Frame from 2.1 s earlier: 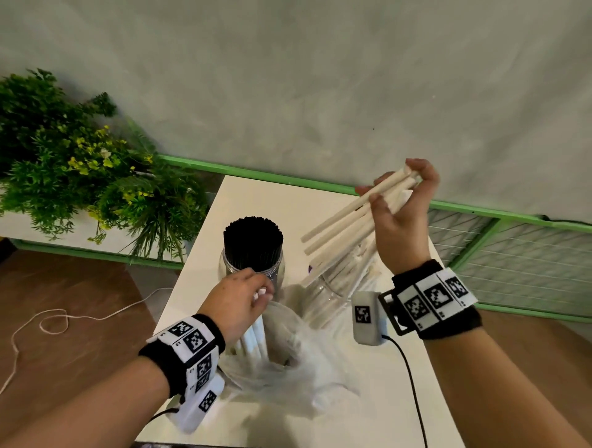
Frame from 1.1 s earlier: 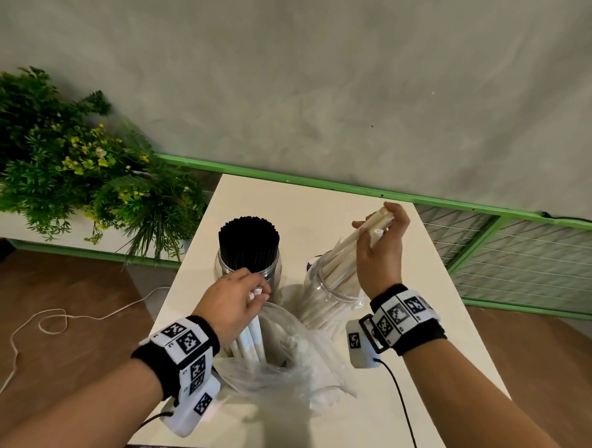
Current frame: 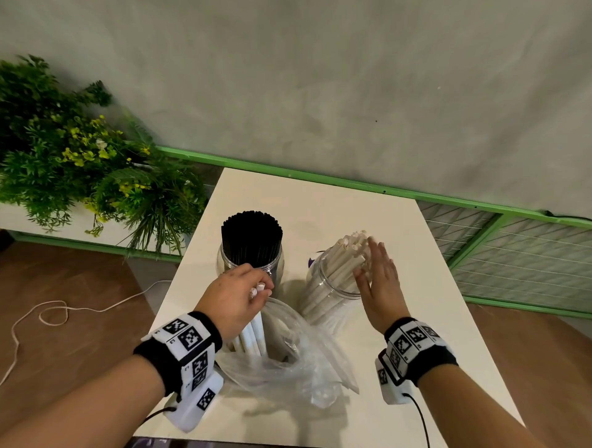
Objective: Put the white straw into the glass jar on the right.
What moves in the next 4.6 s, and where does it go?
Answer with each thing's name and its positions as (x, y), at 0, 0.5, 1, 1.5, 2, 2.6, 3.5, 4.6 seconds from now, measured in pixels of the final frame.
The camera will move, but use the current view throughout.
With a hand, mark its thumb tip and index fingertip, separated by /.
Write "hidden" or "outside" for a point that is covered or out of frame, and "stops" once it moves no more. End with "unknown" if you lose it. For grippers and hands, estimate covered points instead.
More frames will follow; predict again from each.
bunch of white straws: hidden hidden hidden hidden hidden (247, 300) (261, 297) (283, 305)
bunch of white straws: (252, 334) (250, 334) (250, 334) (251, 335) (250, 334) (229, 329) (243, 339) (244, 336)
left hand: (267, 291)/(270, 288) (267, 292)/(270, 290) (266, 291)/(270, 289) (267, 291)/(272, 289) (268, 290)/(272, 288) (249, 306)/(232, 263) (244, 294)/(261, 268) (238, 295)/(263, 276)
right hand: (359, 269)/(370, 240) (339, 250)/(347, 218) (324, 249)/(334, 240) (332, 236)/(336, 231) (333, 236)/(341, 228) (246, 324)/(243, 287) (247, 303)/(246, 290) (289, 289)/(287, 267)

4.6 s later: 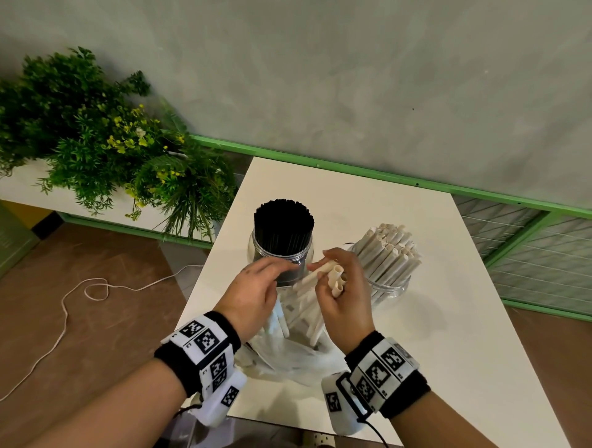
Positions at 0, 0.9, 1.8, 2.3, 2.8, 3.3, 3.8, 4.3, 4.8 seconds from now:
bunch of white straws: (314, 294) (445, 215) (380, 249) (373, 257) hidden hidden hidden hidden hidden
left hand: (270, 281)/(295, 264) (289, 280)/(314, 260) (289, 279)/(310, 267) (288, 279)/(308, 271) (287, 280)/(307, 275) (285, 278)/(304, 273) stops
right hand: (322, 278)/(321, 256) (484, 189)/(507, 171) (390, 230)/(392, 219) (405, 252)/(406, 232) (371, 255)/(367, 227) (357, 240)/(363, 220) (383, 218)/(383, 203) (362, 240)/(364, 221) (362, 227)/(365, 215)

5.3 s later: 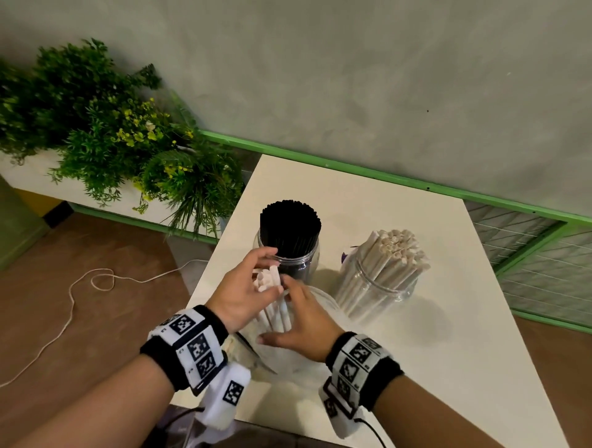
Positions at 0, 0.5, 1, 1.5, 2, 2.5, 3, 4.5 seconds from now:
bunch of white straws: (273, 300) (273, 299) (301, 303) (309, 310) (313, 314) (341, 276) (371, 263) (443, 235)
clear plastic packaging bag: (296, 356) (296, 356) (296, 356) (286, 338) (288, 340) (314, 361) stops
left hand: (283, 290)/(278, 249) (262, 307)/(272, 286) (269, 309)/(275, 292) (263, 318)/(259, 299) (262, 331)/(260, 304) (326, 344)/(311, 263) (342, 321)/(342, 294) (363, 265)/(368, 261)
right hand: (256, 338)/(274, 274) (263, 315)/(266, 296) (287, 299)/(291, 287) (307, 285)/(310, 264) (313, 295)/(311, 276) (357, 235)/(365, 219) (358, 249)/(368, 221) (436, 215)/(441, 207)

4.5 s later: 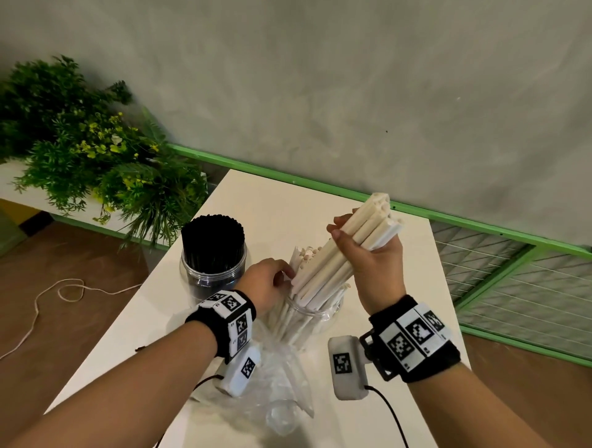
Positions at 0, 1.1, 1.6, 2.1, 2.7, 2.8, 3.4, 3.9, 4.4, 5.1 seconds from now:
bunch of white straws: (342, 254) (319, 276) (313, 278) (313, 285) (312, 294) (312, 295) hidden hidden hidden hidden
left hand: (287, 283)/(293, 279) (310, 274)/(306, 255) (305, 272)/(301, 256) (311, 263)/(324, 243) (314, 278)/(318, 261) (311, 275)/(325, 259) (292, 293)/(304, 267) (330, 300)/(318, 257) (334, 279)/(310, 235) (301, 274)/(289, 253)
right hand: (335, 234)/(341, 225) (328, 299)/(339, 275) (330, 281)/(342, 263) (319, 293)/(329, 258) (335, 291)/(330, 272) (335, 290)/(328, 277) (321, 301)/(322, 267) (312, 297)/(322, 257) (316, 281)/(352, 239) (303, 282)/(319, 234)

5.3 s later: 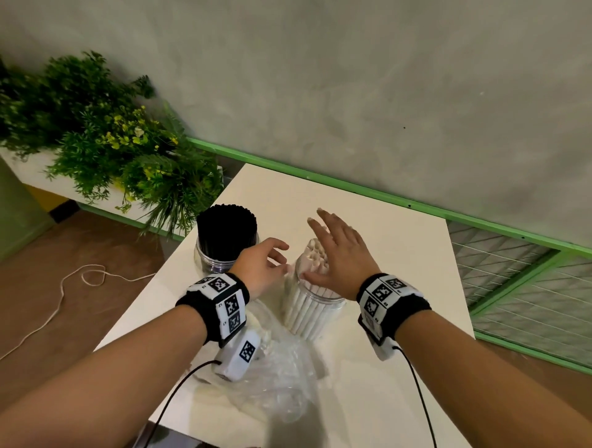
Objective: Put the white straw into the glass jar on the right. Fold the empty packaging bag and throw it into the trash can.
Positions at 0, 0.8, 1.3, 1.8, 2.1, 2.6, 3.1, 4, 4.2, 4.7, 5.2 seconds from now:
clear plastic packaging bag: (273, 374) (226, 348) (241, 336) (246, 332) (245, 324) (203, 309) (231, 282) (218, 277) (205, 281) (213, 266) (294, 219)
left hand: (289, 267)/(288, 251) (187, 303)/(184, 314) (200, 282)/(200, 298) (187, 273)/(176, 271) (202, 253)/(184, 263) (216, 291)/(231, 234) (169, 198)/(171, 205) (135, 165)/(142, 176) (129, 164)/(134, 179) (104, 156)/(113, 171) (148, 224)/(192, 235)
right hand: (303, 273)/(312, 222) (290, 354)/(281, 353) (328, 383)/(296, 340) (366, 353)/(332, 308) (337, 312)/(344, 296) (231, 237)/(260, 230) (393, 198)/(389, 201) (409, 229)/(390, 236) (408, 206)/(395, 215) (332, 314)/(328, 319) (373, 274)/(361, 276)

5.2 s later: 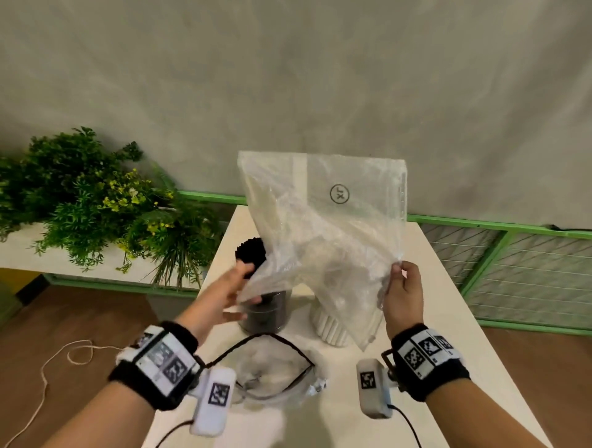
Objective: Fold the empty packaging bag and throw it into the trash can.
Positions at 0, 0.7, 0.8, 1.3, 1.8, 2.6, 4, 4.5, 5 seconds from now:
clear plastic packaging bag: (326, 236) (301, 283) (300, 285) (307, 293) (308, 296) (300, 278) (326, 271) (316, 280) (319, 281)
left hand: (243, 252)/(257, 261) (233, 328)/(232, 334) (244, 326)/(241, 320) (247, 297)/(244, 305) (234, 286)/(237, 292) (239, 283)/(233, 283) (297, 230)/(294, 227) (319, 299)/(314, 260) (331, 299)/(301, 247)
right hand: (398, 264)/(390, 267) (361, 327)/(366, 311) (362, 310)/(363, 309) (374, 301)/(373, 305) (380, 295)/(378, 309) (364, 290)/(364, 283) (316, 291)/(343, 271) (300, 301)/(315, 302) (319, 265)/(332, 276)

